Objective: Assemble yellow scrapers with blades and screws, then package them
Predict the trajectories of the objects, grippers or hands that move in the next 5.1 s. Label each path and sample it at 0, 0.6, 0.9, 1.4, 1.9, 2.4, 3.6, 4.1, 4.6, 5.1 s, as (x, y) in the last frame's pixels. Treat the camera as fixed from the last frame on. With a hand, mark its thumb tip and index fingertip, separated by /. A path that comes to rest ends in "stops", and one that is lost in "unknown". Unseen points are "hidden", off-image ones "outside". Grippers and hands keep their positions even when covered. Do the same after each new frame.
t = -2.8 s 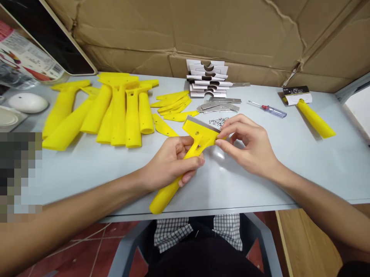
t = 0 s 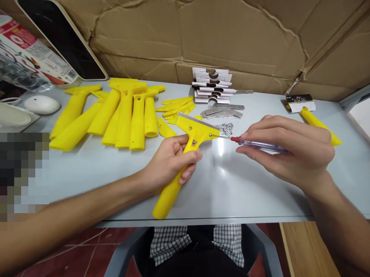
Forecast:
clear purple screwdriver with red collar: (247, 142) (250, 140) (249, 140) (248, 135) (248, 136) (250, 138) stops
right hand: (240, 144)/(238, 146) (244, 138)/(249, 145) (251, 144)/(256, 145) (249, 139)/(253, 135) (247, 141)/(255, 135) (249, 146)/(255, 138) (249, 141)/(253, 139) stops

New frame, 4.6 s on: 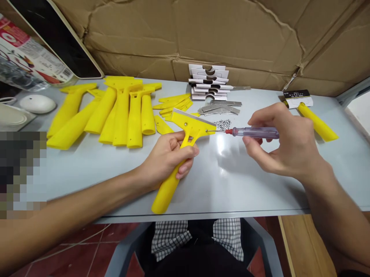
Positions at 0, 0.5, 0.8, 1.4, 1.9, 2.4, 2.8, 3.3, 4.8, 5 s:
left hand: (202, 158)/(193, 152) (203, 160)/(194, 152) (202, 158)/(194, 150) (204, 155)/(195, 147) (204, 157)/(196, 148) (205, 159)/(195, 149) (203, 159)/(195, 150) (204, 158)/(196, 149) (206, 154)/(195, 149) (208, 152)/(195, 149)
right hand: (245, 138)/(248, 134) (244, 137)/(250, 135) (239, 135)/(251, 138) (242, 138)/(243, 139) (241, 133)/(240, 138) (245, 135)/(240, 138) (238, 140)/(241, 137) (246, 141)/(240, 134) (240, 135)/(239, 133) (236, 135)/(238, 134)

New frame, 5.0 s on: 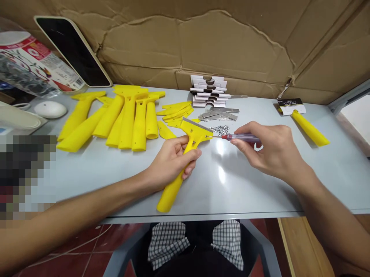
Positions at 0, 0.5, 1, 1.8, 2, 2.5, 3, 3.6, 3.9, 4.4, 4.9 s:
clear purple screwdriver with red collar: (235, 138) (236, 139) (233, 138) (252, 123) (256, 124) (257, 124) hidden hidden hidden hidden hidden
left hand: (207, 155)/(195, 152) (207, 153)/(199, 149) (208, 156)/(201, 149) (200, 142)/(192, 146) (200, 142)/(191, 147) (200, 144)/(192, 149) stops
right hand: (233, 139)/(235, 139) (236, 136)/(239, 146) (234, 128)/(245, 149) (252, 130)/(251, 129) (258, 129)/(255, 128) (256, 128)/(255, 128) (238, 129)/(231, 129) (236, 133)/(232, 135) (236, 132)/(233, 137) (238, 133)/(234, 138) (230, 134)/(231, 135)

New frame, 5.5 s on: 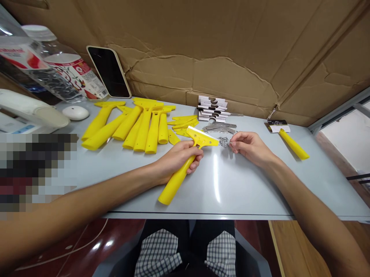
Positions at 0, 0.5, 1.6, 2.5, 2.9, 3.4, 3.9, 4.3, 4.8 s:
yellow scraper with blade: (188, 162) (188, 160) (191, 169) (191, 169) (191, 167) (190, 167) (190, 163) (193, 161) (189, 167)
left hand: (205, 152)/(198, 157) (195, 139)/(200, 148) (217, 161)/(209, 154) (218, 164)/(209, 154) (216, 161)/(208, 150) (217, 160)/(208, 150) (206, 159)/(202, 131) (203, 164)/(212, 154) (211, 155)/(211, 144)
right hand: (229, 145)/(232, 144) (227, 149)/(230, 146) (223, 151)/(223, 150) (216, 154)/(216, 155) (219, 155)/(216, 154) (219, 155)/(214, 152) (217, 151)/(220, 143) (214, 154)/(219, 145) (233, 134)/(230, 138)

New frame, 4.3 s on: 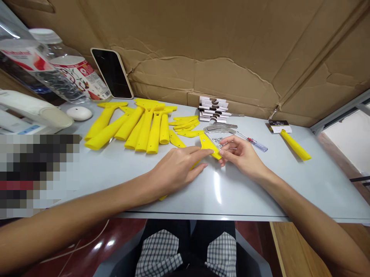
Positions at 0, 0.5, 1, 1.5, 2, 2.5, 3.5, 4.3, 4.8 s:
yellow scraper with blade: (194, 162) (190, 168) (191, 162) (192, 162) (199, 171) (199, 172) (198, 173) (198, 162) (197, 165)
clear purple screwdriver with red collar: (253, 141) (253, 141) (253, 141) (253, 141) (253, 141) (253, 141) (253, 141) (252, 140) (234, 146)
left hand: (204, 164)/(213, 154) (212, 155)/(212, 144) (207, 147)/(203, 140) (210, 150)/(205, 144) (214, 157)/(210, 152) (215, 158)/(211, 153) (216, 159)/(211, 153) (207, 147)/(203, 138) (211, 150)/(205, 142)
right hand: (214, 154)/(220, 145) (234, 134)/(231, 138) (232, 145)/(228, 146) (230, 147)/(227, 150) (222, 148)/(222, 150) (216, 147)/(217, 151) (218, 146)/(218, 151) (253, 143)/(247, 141) (234, 148)/(226, 146)

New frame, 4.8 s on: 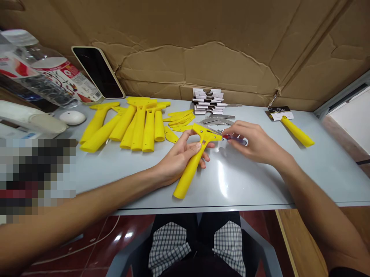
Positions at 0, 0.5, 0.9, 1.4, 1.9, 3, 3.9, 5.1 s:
right hand: (231, 139)/(222, 138) (227, 140)/(218, 140) (231, 137)/(219, 139) (234, 140)/(228, 142) (232, 135)/(231, 138) (231, 141)/(232, 137) (231, 138)/(234, 136) (232, 141)/(231, 132)

